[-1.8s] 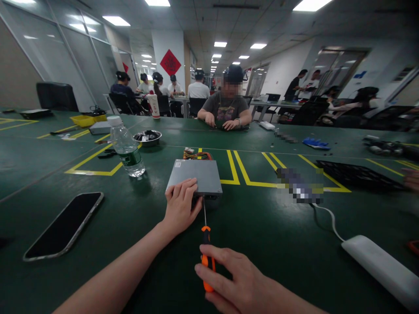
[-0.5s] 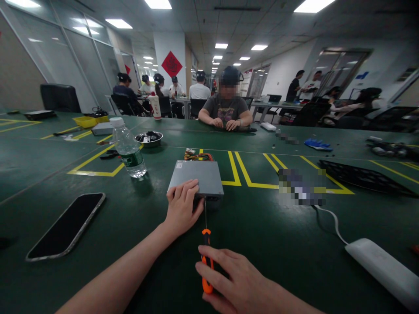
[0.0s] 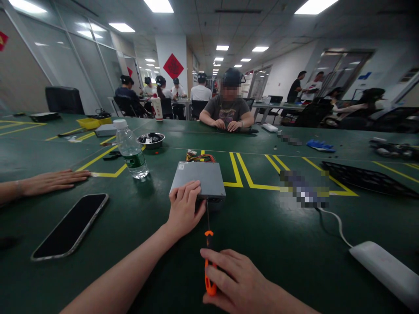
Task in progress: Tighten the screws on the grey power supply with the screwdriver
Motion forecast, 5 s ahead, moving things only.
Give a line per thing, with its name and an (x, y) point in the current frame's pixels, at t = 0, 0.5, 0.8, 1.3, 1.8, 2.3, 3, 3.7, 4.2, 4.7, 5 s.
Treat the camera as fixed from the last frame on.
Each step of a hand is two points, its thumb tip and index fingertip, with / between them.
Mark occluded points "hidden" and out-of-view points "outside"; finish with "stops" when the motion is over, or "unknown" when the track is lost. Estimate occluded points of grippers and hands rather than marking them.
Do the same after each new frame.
right hand: (206, 298)/(204, 274) (207, 296)/(201, 271) (206, 293)/(204, 275) (208, 289)/(201, 274) (207, 291)/(200, 272) (209, 291)/(204, 279) (205, 292)/(199, 273) (207, 295)/(203, 274) (205, 294)/(198, 271) (206, 289)/(200, 267) (209, 289)/(211, 273)

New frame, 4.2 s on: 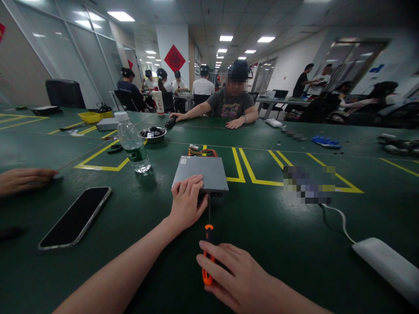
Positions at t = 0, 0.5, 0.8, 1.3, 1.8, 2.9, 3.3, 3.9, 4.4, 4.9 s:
orange and black screwdriver: (209, 238) (211, 239) (214, 238) (233, 240) (233, 237) (229, 238) stops
right hand: (208, 285)/(201, 263) (209, 280)/(203, 259) (212, 281)/(214, 265) (238, 280)/(235, 269) (236, 276)/(235, 263) (229, 293)/(222, 259) (228, 289)/(218, 258) (218, 292)/(219, 259) stops

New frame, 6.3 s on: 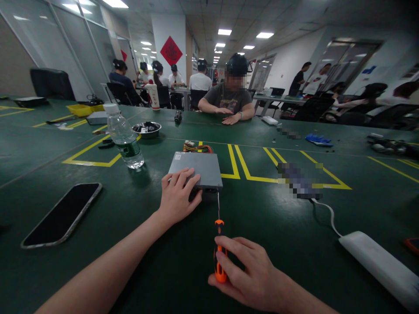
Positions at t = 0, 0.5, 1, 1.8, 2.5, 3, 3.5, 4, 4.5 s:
orange and black screwdriver: (220, 234) (220, 234) (209, 237) (203, 233) stops
right hand: (217, 276)/(217, 261) (218, 277)/(217, 259) (213, 287)/(211, 264) (205, 282)/(196, 261) (204, 285)/(206, 264) (206, 281)/(206, 265) (208, 283)/(206, 262) (208, 283)/(203, 258) (207, 284)/(200, 255)

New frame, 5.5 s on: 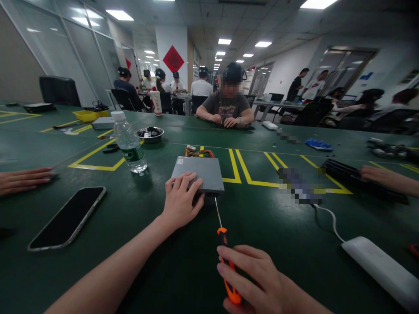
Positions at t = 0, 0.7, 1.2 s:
orange and black screwdriver: (225, 243) (228, 236) (229, 235)
right hand: (228, 303)/(218, 270) (236, 280)/(223, 257) (240, 278)/(226, 258)

